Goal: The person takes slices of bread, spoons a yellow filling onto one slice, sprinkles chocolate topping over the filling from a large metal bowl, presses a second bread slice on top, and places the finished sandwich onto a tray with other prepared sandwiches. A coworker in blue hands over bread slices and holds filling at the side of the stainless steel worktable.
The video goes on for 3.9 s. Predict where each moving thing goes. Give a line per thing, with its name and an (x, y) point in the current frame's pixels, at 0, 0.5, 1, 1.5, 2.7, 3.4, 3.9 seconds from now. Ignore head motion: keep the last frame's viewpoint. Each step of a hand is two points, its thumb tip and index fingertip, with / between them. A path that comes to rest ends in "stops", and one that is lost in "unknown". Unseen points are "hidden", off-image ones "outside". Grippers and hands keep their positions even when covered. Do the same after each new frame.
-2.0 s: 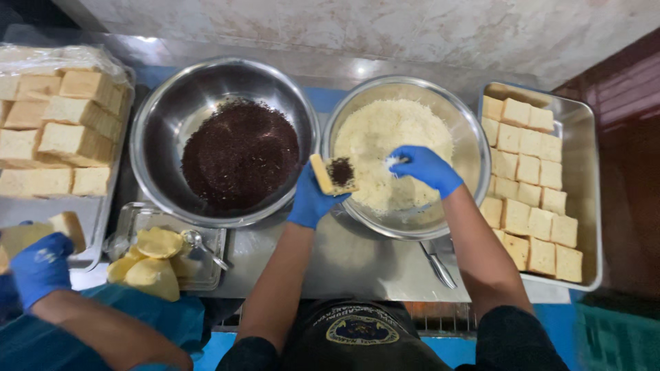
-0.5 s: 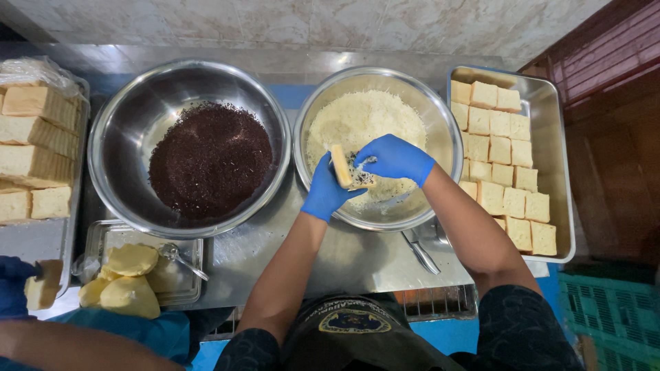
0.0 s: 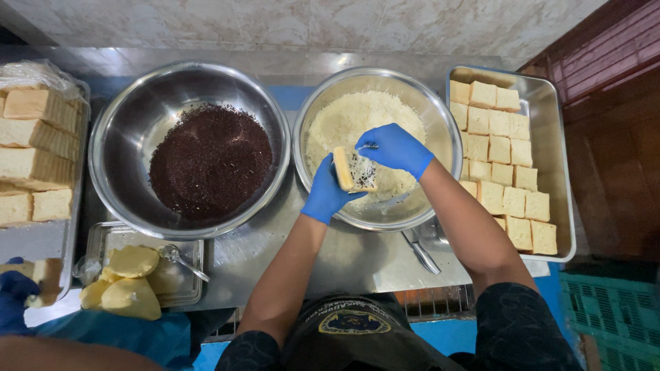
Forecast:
bread sandwich with chocolate and cheese: (354, 171) (349, 170) (354, 172) (356, 176) (509, 161) (463, 162) (463, 153)
steel bowl of grated cheese: (377, 148) (377, 148) (377, 148) (377, 148) (377, 148) (359, 154) (362, 156)
left hand: (331, 155)/(351, 153) (329, 154)/(348, 151) (331, 156)/(350, 153) (329, 158)/(350, 156) (364, 169)/(363, 162) (296, 186)/(289, 183) (296, 190)/(288, 187)
right hand: (363, 154)/(358, 149) (368, 173)/(363, 167) (377, 158)/(372, 150) (378, 177)/(372, 165) (493, 164)/(491, 159) (447, 165)/(441, 164) (466, 167)/(465, 159)

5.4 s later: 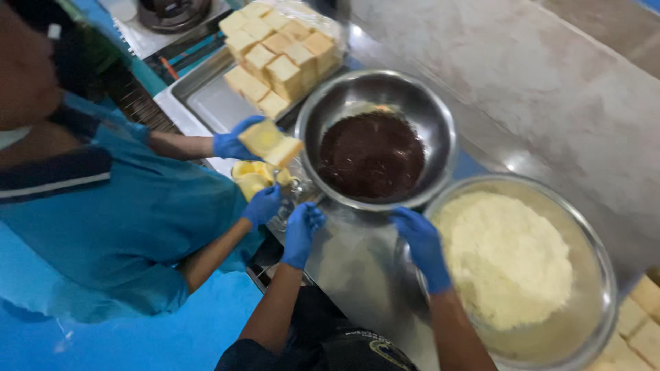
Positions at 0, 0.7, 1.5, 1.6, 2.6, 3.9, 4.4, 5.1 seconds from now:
bread sandwich with chocolate and cheese: (270, 142) (294, 134) (299, 125) (298, 124) (318, 136) (322, 133) (313, 125) (325, 134)
left hand: (306, 200)/(316, 200) (313, 162)/(339, 160) (345, 184)/(337, 162) (345, 184)/(337, 162) (339, 159)/(363, 156) (337, 156)/(359, 155) (325, 150)/(346, 148) (334, 155)/(356, 153)
right hand: (404, 225)/(402, 209) (353, 165)/(348, 158) (344, 194)/(342, 186) (346, 197)/(343, 189) (375, 162)/(373, 158) (371, 152)/(365, 149) (364, 193)/(361, 183) (362, 165)/(359, 159)

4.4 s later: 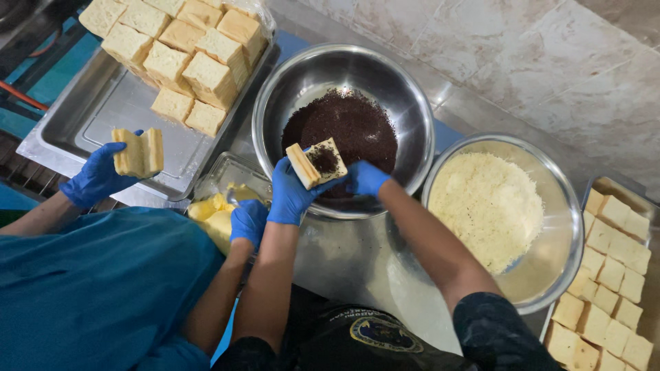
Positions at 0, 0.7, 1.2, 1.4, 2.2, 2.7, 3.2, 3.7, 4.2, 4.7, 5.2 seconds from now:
bread sandwich with chocolate and cheese: (317, 164) (326, 164) (327, 165) (318, 159) (333, 156) (346, 168) (480, 224) (486, 232) (489, 233) (469, 218) (454, 214)
left hand: (292, 156)/(314, 147) (301, 157)/(324, 148) (301, 156)/(323, 149) (296, 153)/(313, 145) (311, 154)/(329, 144) (323, 160)/(334, 154) (462, 217)/(466, 202) (474, 235)/(469, 210) (473, 237)/(471, 210) (452, 206)/(455, 192) (428, 190)/(444, 194)
right hand: (344, 188)/(336, 178) (345, 166)/(338, 159) (349, 143)/(336, 135) (402, 148)/(400, 134) (434, 245)/(429, 241) (438, 239)/(439, 230) (500, 220)/(498, 209) (502, 230)/(498, 220) (508, 232)/(502, 224) (477, 243)/(472, 232) (435, 261)/(433, 255)

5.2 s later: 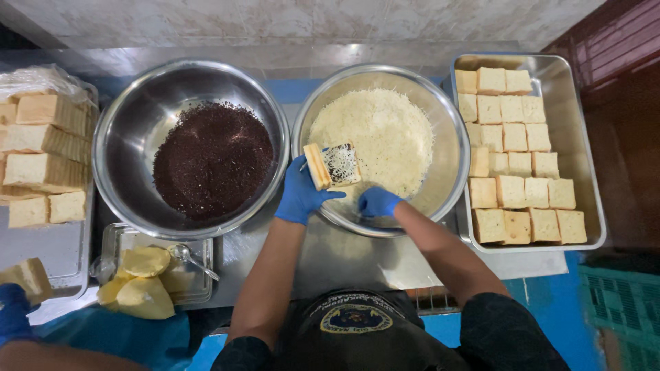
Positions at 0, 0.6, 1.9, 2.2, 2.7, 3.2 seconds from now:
bread sandwich with chocolate and cheese: (332, 166) (342, 167) (419, 175) (515, 155) (494, 163) (503, 162)
left hand: (303, 156)/(324, 151) (318, 157)/(338, 151) (399, 160)/(397, 149) (391, 163)/(390, 151) (341, 177)/(340, 164) (215, 205)/(233, 185)
right hand: (356, 212)/(354, 207) (357, 170)/(351, 164) (422, 176)/(423, 167) (521, 153)/(523, 148) (496, 160)/(494, 155) (499, 134)/(500, 124)

